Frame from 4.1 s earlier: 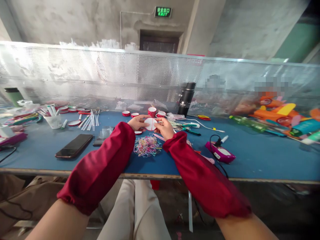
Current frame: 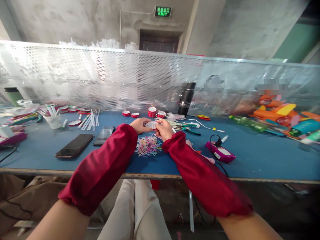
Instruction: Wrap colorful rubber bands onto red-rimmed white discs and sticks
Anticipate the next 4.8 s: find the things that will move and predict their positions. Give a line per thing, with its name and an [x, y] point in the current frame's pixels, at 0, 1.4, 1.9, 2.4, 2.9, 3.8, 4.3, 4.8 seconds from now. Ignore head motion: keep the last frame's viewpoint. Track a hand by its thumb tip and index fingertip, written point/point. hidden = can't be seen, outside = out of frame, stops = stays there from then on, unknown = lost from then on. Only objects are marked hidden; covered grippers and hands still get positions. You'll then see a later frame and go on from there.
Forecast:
red-rimmed white disc: [152, 125] [139, 116] [139, 113] [138, 113] [139, 112] [142, 115] [138, 111] [140, 113]
right hand: [154, 125]/[156, 122] [155, 125]/[154, 125] [147, 138]/[147, 136] [142, 149]/[137, 138] [145, 133]/[143, 132] [148, 134]/[146, 132] [138, 150]/[136, 151] [149, 135]/[145, 134]

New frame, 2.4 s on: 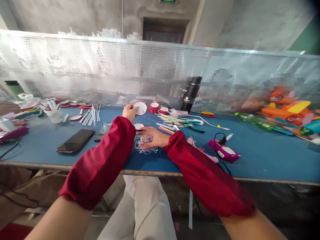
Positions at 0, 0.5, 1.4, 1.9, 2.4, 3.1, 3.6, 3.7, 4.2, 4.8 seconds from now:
red-rimmed white disc: [140, 109] [141, 108] [144, 111] [140, 106] [142, 108] [147, 117] [146, 116] [146, 116] [152, 123] [145, 120]
orange rubber band: hidden hidden hidden hidden hidden [150, 133] [152, 127] [153, 126] [153, 120] [150, 120]
left hand: [139, 107]/[137, 108] [139, 107]/[137, 108] [144, 109]/[140, 110] [140, 105]/[136, 106] [141, 107]/[139, 108] [148, 116]/[146, 114] [145, 117]/[142, 111] [145, 117]/[142, 113] [154, 124]/[154, 122] [144, 119]/[144, 120]
right hand: [143, 146]/[138, 134] [147, 130]/[145, 128] [149, 130]/[148, 128] [139, 147]/[137, 148] [151, 132]/[146, 131] [154, 134]/[149, 133] [152, 126]/[152, 125] [153, 124]/[154, 123] [153, 120]/[154, 121] [157, 121]/[158, 125]

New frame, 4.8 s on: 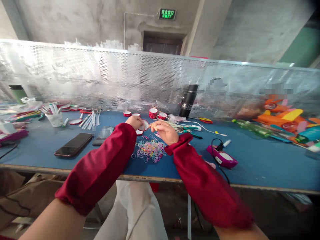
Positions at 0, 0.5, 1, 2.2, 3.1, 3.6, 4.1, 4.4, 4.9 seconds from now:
red-rimmed white disc: [143, 125] [147, 123] [151, 129] [147, 116] [151, 125] [151, 125] [145, 120] [144, 118] [141, 111]
orange rubber band: [148, 125] [151, 121] [152, 128] [148, 116] [153, 125] [153, 125] [146, 120] [145, 118] [142, 111]
left hand: [143, 124]/[142, 125] [146, 125]/[146, 121] [149, 129]/[149, 123] [147, 118]/[144, 112] [152, 134]/[154, 120] [152, 130]/[152, 117] [143, 121]/[141, 120] [141, 118]/[139, 118] [139, 112]/[135, 113]
right hand: [155, 126]/[156, 130] [151, 127]/[155, 110] [145, 138]/[150, 118] [151, 125]/[153, 122] [154, 125]/[154, 121] [155, 124]/[153, 121] [152, 130]/[152, 130] [150, 151]/[145, 142] [138, 147]/[133, 141]

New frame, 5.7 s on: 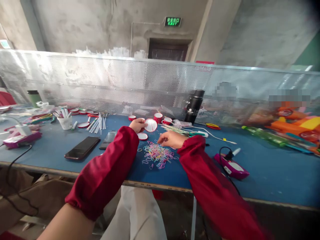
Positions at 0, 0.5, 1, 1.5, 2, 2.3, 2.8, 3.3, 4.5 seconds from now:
right hand: [162, 145]/[158, 143] [158, 141]/[157, 141] [158, 141]/[159, 143] [161, 145]/[159, 145] [159, 144]/[157, 143] [158, 141]/[158, 141] [157, 140]/[157, 141] stops

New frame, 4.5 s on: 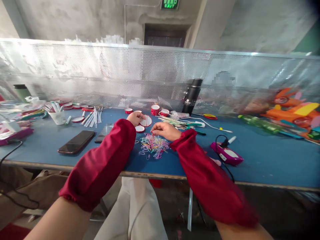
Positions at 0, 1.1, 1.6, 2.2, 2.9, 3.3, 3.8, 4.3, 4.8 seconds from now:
red-rimmed white disc: [146, 121] [152, 128] [151, 130] [150, 122] [146, 120] [146, 120] [146, 121] [147, 121] [150, 127]
small pink rubber band: [151, 132] [153, 123] [152, 125] [151, 124] hidden hidden hidden hidden hidden
left hand: [142, 121]/[145, 119] [154, 127]/[153, 126] [152, 131]/[152, 129] [147, 124]/[152, 123] [144, 120]/[147, 119] [144, 120]/[147, 118] [145, 120]/[147, 119] [145, 120]/[148, 120] [152, 126]/[152, 126]
right hand: [152, 133]/[152, 132] [153, 124]/[154, 125] [153, 126]/[154, 125] [150, 129]/[152, 127] [166, 137]/[165, 136] [166, 140]/[165, 139] [157, 133]/[157, 130] [156, 141]/[157, 139] [156, 129]/[157, 130]

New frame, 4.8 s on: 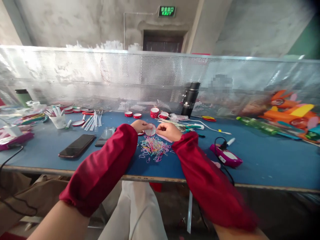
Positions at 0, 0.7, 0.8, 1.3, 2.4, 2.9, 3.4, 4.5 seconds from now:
red-rimmed white disc: [150, 130] [152, 130] [150, 126] [147, 123] [147, 118] [146, 118] [145, 119] [148, 123]
small colored rubber band: hidden hidden hidden hidden hidden hidden [140, 137] [151, 123]
left hand: [152, 128]/[151, 129] [153, 129]/[152, 129] [150, 126]/[150, 126] [148, 120]/[146, 123] [143, 121]/[145, 118] [143, 120]/[143, 118] [142, 119]/[144, 117] [147, 122]/[148, 122]
right hand: [155, 132]/[157, 132] [155, 129]/[157, 130] [155, 128]/[157, 129] [152, 141]/[153, 136] [140, 144]/[138, 142] [138, 145]/[139, 146] [142, 137]/[142, 137] [152, 125]/[153, 127]

